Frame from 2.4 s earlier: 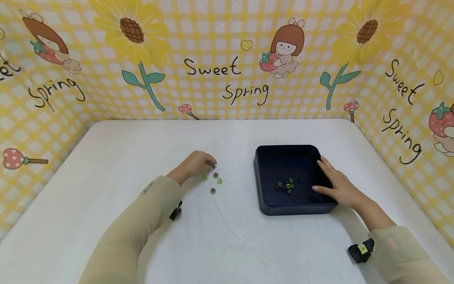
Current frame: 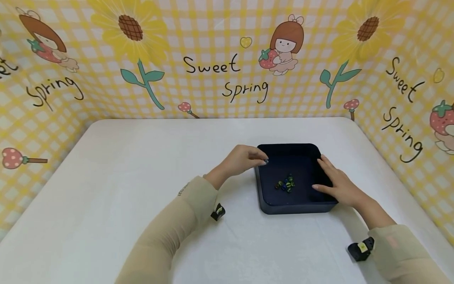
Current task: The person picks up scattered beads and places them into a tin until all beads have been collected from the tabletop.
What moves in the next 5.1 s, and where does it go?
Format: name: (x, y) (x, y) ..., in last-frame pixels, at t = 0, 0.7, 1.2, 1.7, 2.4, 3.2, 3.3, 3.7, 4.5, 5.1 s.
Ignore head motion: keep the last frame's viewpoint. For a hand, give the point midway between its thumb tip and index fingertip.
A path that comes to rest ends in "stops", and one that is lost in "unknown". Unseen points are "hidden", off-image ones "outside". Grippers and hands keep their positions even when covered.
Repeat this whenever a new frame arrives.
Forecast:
blue glass bead: (267, 161) (286, 171) (288, 177) (286, 178) hidden hidden hidden hidden hidden hidden
left hand: (258, 161) (277, 170) (280, 177) (278, 178) (279, 169) (246, 167) (242, 167) (229, 170) (202, 171) (200, 177)

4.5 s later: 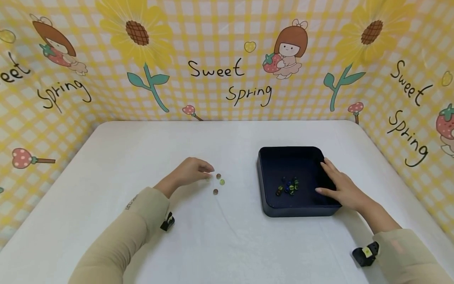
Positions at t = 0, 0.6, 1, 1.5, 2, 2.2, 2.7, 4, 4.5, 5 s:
green glass bead: (208, 178) (208, 178) (208, 178) (224, 174) (250, 175) (261, 175) (279, 178) (285, 182) (283, 180) (282, 179)
left hand: (206, 173) (203, 178) (204, 177) (218, 173) (243, 174) (253, 175) (271, 177) (278, 183) (278, 179) (257, 174)

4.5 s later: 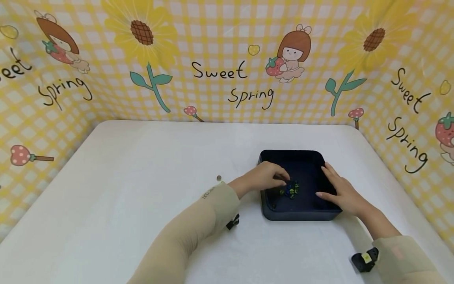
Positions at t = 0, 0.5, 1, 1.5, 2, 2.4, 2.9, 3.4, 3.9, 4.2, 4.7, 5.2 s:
brown glass bead: (219, 177) (219, 177) (219, 177) (219, 177) (219, 178) (220, 178) (225, 170) (243, 168) (263, 170) (274, 173) (285, 178) (285, 183)
left hand: (279, 182) (259, 176) (237, 171) (219, 173) (214, 178) (214, 178) (219, 170) (236, 168) (256, 170) (266, 172) (276, 178) (277, 184)

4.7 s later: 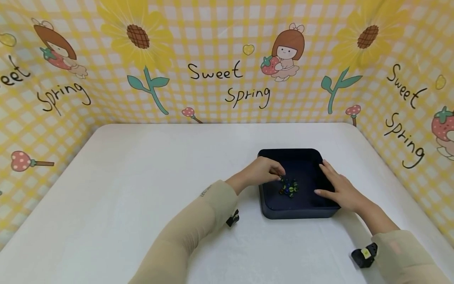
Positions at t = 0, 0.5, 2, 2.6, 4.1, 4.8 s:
left hand: (274, 177) (275, 183) (255, 172) (236, 175) (216, 183) (216, 183)

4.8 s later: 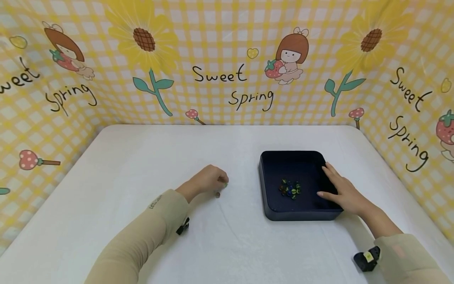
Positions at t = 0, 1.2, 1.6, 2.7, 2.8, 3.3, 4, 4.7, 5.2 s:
green glass bead: (225, 185) (259, 175) (274, 175) (289, 171) (289, 172) (287, 174) (295, 175) stops
left hand: (219, 184) (252, 177) (266, 177) (284, 174) (283, 174) (281, 176) (279, 175) (250, 177) (231, 183)

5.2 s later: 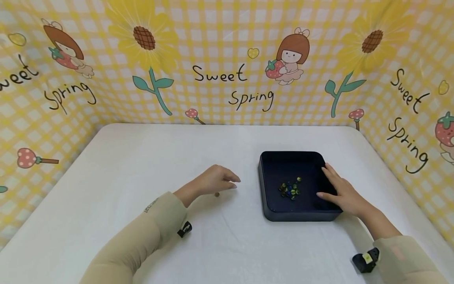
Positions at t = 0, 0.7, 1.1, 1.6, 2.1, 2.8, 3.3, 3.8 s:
brown glass bead: (216, 194) (216, 194) (218, 194) (218, 194) (239, 186) (279, 184) (288, 179) (287, 180)
left hand: (230, 183) (217, 191) (212, 194) (213, 195) (233, 187) (271, 184) (280, 179) (278, 178)

